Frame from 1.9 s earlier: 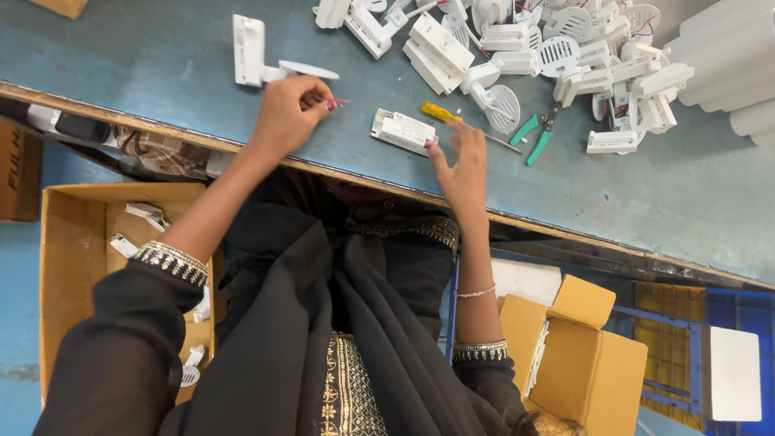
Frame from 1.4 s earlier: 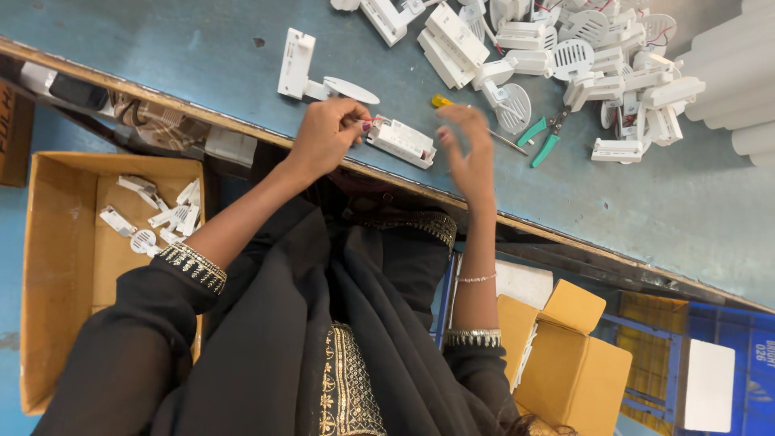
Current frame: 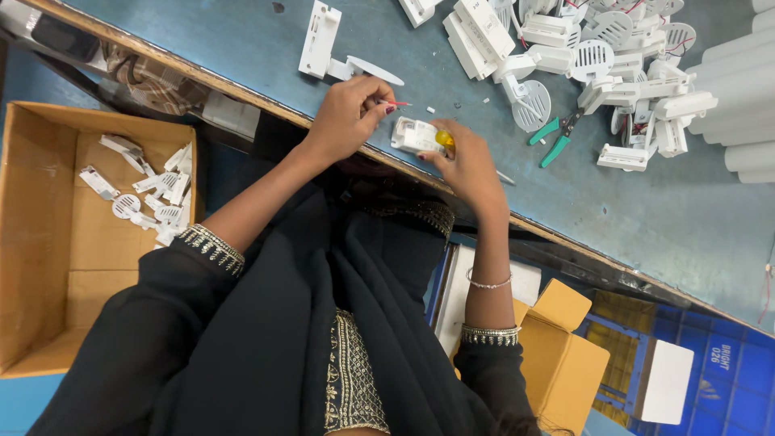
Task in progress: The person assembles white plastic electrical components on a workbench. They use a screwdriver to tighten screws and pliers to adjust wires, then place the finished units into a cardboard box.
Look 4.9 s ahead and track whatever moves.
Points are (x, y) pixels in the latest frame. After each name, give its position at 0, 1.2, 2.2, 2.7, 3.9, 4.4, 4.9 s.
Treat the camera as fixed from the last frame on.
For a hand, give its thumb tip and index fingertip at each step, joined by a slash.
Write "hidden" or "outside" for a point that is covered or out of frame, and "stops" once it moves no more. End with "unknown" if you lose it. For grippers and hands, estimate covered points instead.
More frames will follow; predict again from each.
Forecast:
white track adapter with round vented plate and wires: (334, 58) (343, 77) (357, 94) (355, 88) (352, 73) stops
white rectangular LED driver: (419, 138) (421, 141) (435, 139) (431, 137) (415, 152) stops
yellow-handled screwdriver: (460, 150) (507, 139) (499, 132) (506, 130) (540, 161) (509, 141) (513, 134)
left hand: (391, 108)/(388, 103) (393, 126)/(390, 120) (403, 145)/(403, 134) (405, 141)/(402, 132) (403, 126)/(404, 119) stops
right hand: (423, 152)/(435, 122) (582, 112)/(543, 156) (560, 95)/(533, 140) (573, 100)/(543, 142) (627, 154)/(588, 179) (584, 115)/(552, 153) (589, 99)/(553, 142)

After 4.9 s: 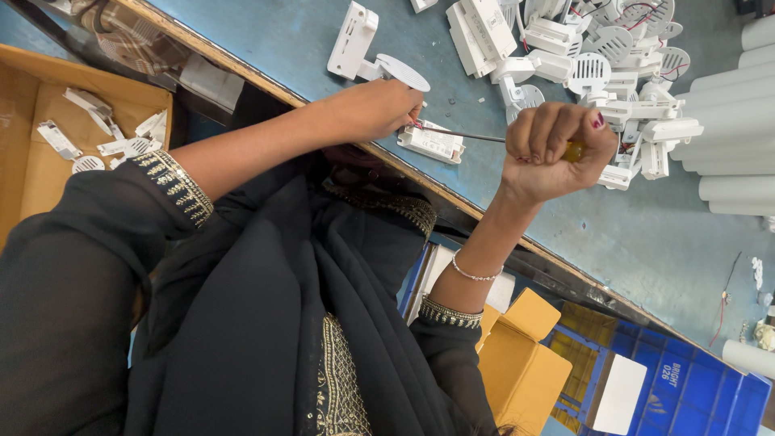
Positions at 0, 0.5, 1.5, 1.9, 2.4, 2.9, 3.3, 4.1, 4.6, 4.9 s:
white track adapter with round vented plate and wires: (367, 59) (364, 60) (369, 62) (354, 45) (363, 46) (362, 50) (360, 48) (371, 55) (355, 57) (353, 64)
yellow-handled screwdriver: (518, 143) (519, 130) (523, 128) (542, 144) (450, 165) (452, 155) (454, 147) (507, 141) (533, 157) (514, 148)
left hand: (408, 120)/(406, 115) (407, 122)/(409, 118) (409, 128)/(410, 127) (405, 103)/(410, 97) (408, 103)/(407, 104) (404, 107)/(401, 109) (405, 105)/(405, 106) (405, 114)/(409, 110) (393, 118)/(403, 110) (389, 125)/(401, 115)
right hand: (602, 118)/(560, 156) (601, 93)/(562, 134) (604, 91)/(563, 132) (635, 122)/(593, 154) (417, 128)/(424, 107) (416, 126)/(417, 116) (419, 124)/(421, 113) (485, 98)/(474, 99) (654, 150)/(582, 186) (613, 130)/(557, 163)

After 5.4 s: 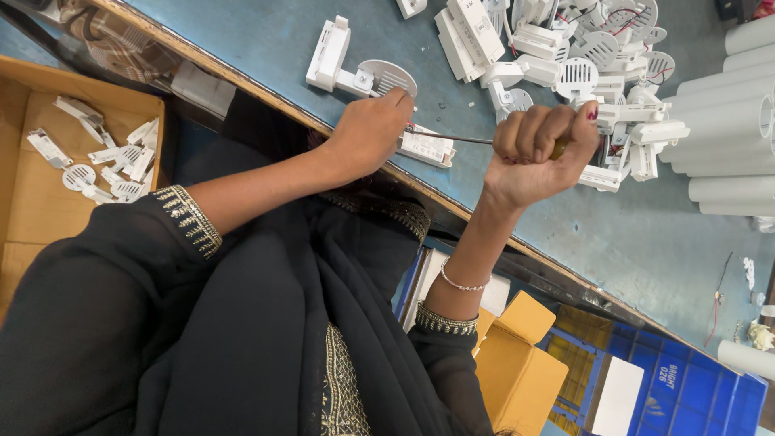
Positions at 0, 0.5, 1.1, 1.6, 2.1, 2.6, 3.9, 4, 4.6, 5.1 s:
white track adapter with round vented plate and wires: (349, 70) (352, 68) (349, 71) (348, 73) (344, 63) (349, 51) stops
left hand: (390, 131)/(401, 112) (393, 135)/(402, 113) (393, 131)/(401, 115) (393, 126)/(403, 118) (395, 115)/(398, 113) (395, 111)/(397, 112) (403, 116)/(394, 110) stops
right hand: (600, 118)/(551, 156) (602, 102)/(553, 140) (601, 101)/(553, 139) (599, 97)/(552, 136) (597, 97)/(552, 134) (611, 108)/(563, 144) (606, 98)/(560, 136) stops

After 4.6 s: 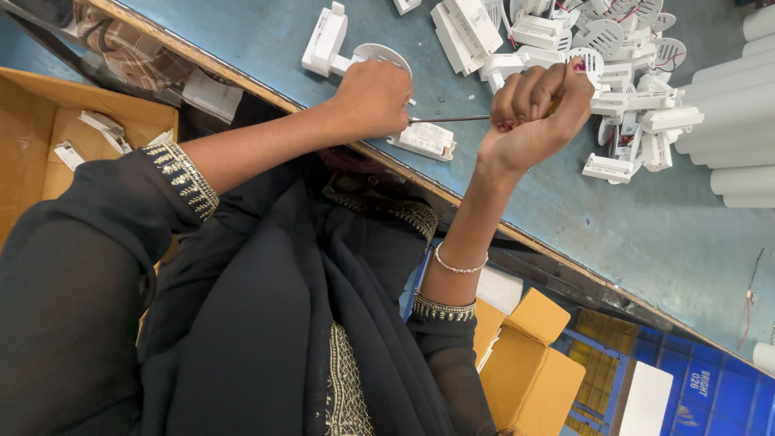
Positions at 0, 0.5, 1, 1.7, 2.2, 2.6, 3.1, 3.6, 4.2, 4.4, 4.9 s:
white track adapter with round vented plate and wires: (341, 53) (343, 54) (354, 58) (349, 59) (352, 55) (359, 58) (356, 59) (355, 59) (357, 64) (360, 70) (357, 59)
yellow-handled screwdriver: (504, 116) (501, 115) (504, 115) (519, 117) (521, 126) (513, 130) (494, 119) (484, 118) (486, 121) stops
left hand: (393, 110)/(389, 106) (397, 113)/(394, 107) (402, 116)/(400, 111) (402, 113)/(401, 108) (397, 117)/(413, 110) (392, 111)/(406, 113) (392, 116)/(403, 112) (403, 113)/(407, 111) (400, 123)/(405, 114) (405, 125)/(409, 118) (402, 125)/(400, 122)
right hand: (586, 71)/(544, 116) (585, 70)/(543, 114) (584, 63)/(545, 111) (591, 66)/(549, 112) (594, 85)/(551, 125) (597, 94)/(555, 133) (584, 79)/(546, 123) (577, 73)/(541, 120) (578, 76)/(542, 123) (577, 74)/(542, 122) (579, 80)/(541, 127)

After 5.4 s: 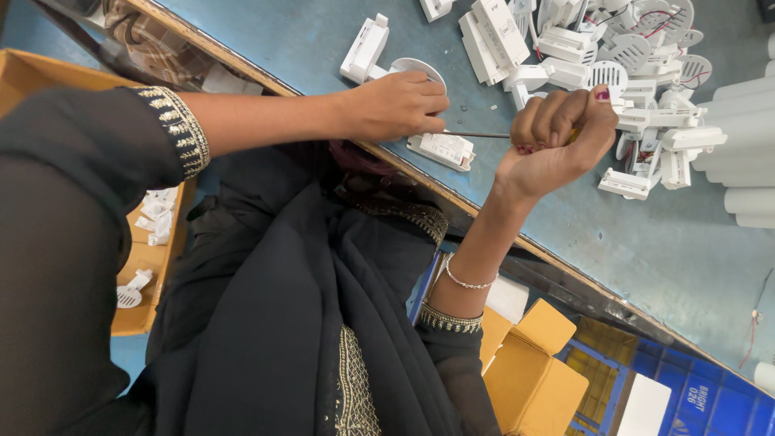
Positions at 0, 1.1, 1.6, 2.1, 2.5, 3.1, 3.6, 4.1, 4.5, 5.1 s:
white track adapter with round vented plate and wires: (380, 63) (384, 73) (385, 70) (379, 77) (380, 73) (376, 67) (377, 68) (377, 71) (374, 79) (376, 79)
yellow-handled screwdriver: (524, 137) (490, 179) (473, 173) (488, 126) stops
small grey translucent terminal cover: hidden hidden hidden hidden hidden hidden hidden outside (460, 79) (458, 91)
left hand: (423, 127)/(427, 123) (423, 133)/(435, 126) (409, 131)/(431, 123) (399, 133)/(420, 124) (398, 128)/(424, 117) (391, 123)/(418, 113) (392, 123)/(418, 113) (391, 128)/(414, 116) stops
right hand: (611, 101)/(566, 143) (449, 152)/(466, 127) (430, 153)/(448, 125) (450, 96)/(459, 89) outside outside outside outside (472, 92)/(470, 75) (466, 97)/(468, 87)

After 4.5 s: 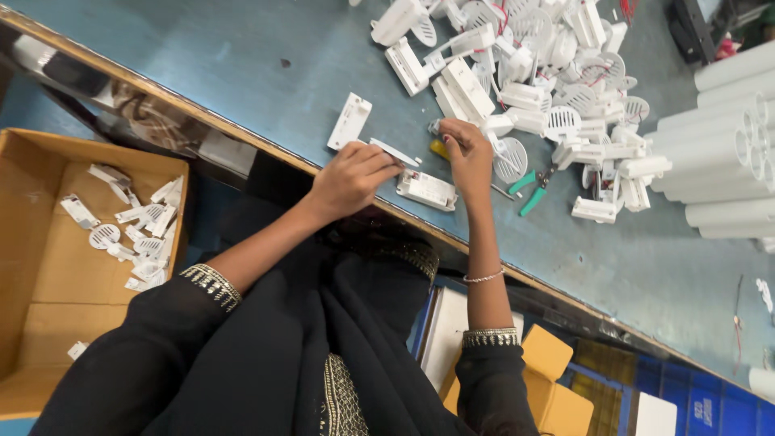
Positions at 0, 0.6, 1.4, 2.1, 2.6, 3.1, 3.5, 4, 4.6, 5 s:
white track adapter with round vented plate and wires: (361, 133) (362, 133) (362, 128) (360, 127) (365, 124) (367, 120) (370, 122) (356, 123) (376, 128) (379, 135)
white rectangular LED driver: (427, 190) (427, 190) (427, 190) (420, 188) (419, 187) (412, 186) (411, 187) (403, 189) (425, 202) (424, 201)
small grey translucent terminal cover: (436, 127) (435, 137) (435, 142) (440, 169) (435, 171) (420, 177) (415, 174) hidden hidden hidden
left hand: (380, 176)/(399, 166) (382, 176)/(400, 166) (380, 172)/(416, 165) (382, 177)/(411, 169) (378, 180)/(405, 171) (380, 176)/(404, 159) (380, 174)/(401, 159) (367, 184)/(394, 168) (413, 194)/(412, 174) (413, 202)/(419, 182)
right hand: (447, 137)/(444, 123) (443, 142)/(443, 134) (438, 150)/(447, 143) (440, 177)/(446, 166) (433, 180)/(441, 165) (417, 188)/(422, 169) (413, 186)/(417, 166) (409, 184)/(417, 173) (416, 204)/(426, 180) (414, 207)/(427, 181)

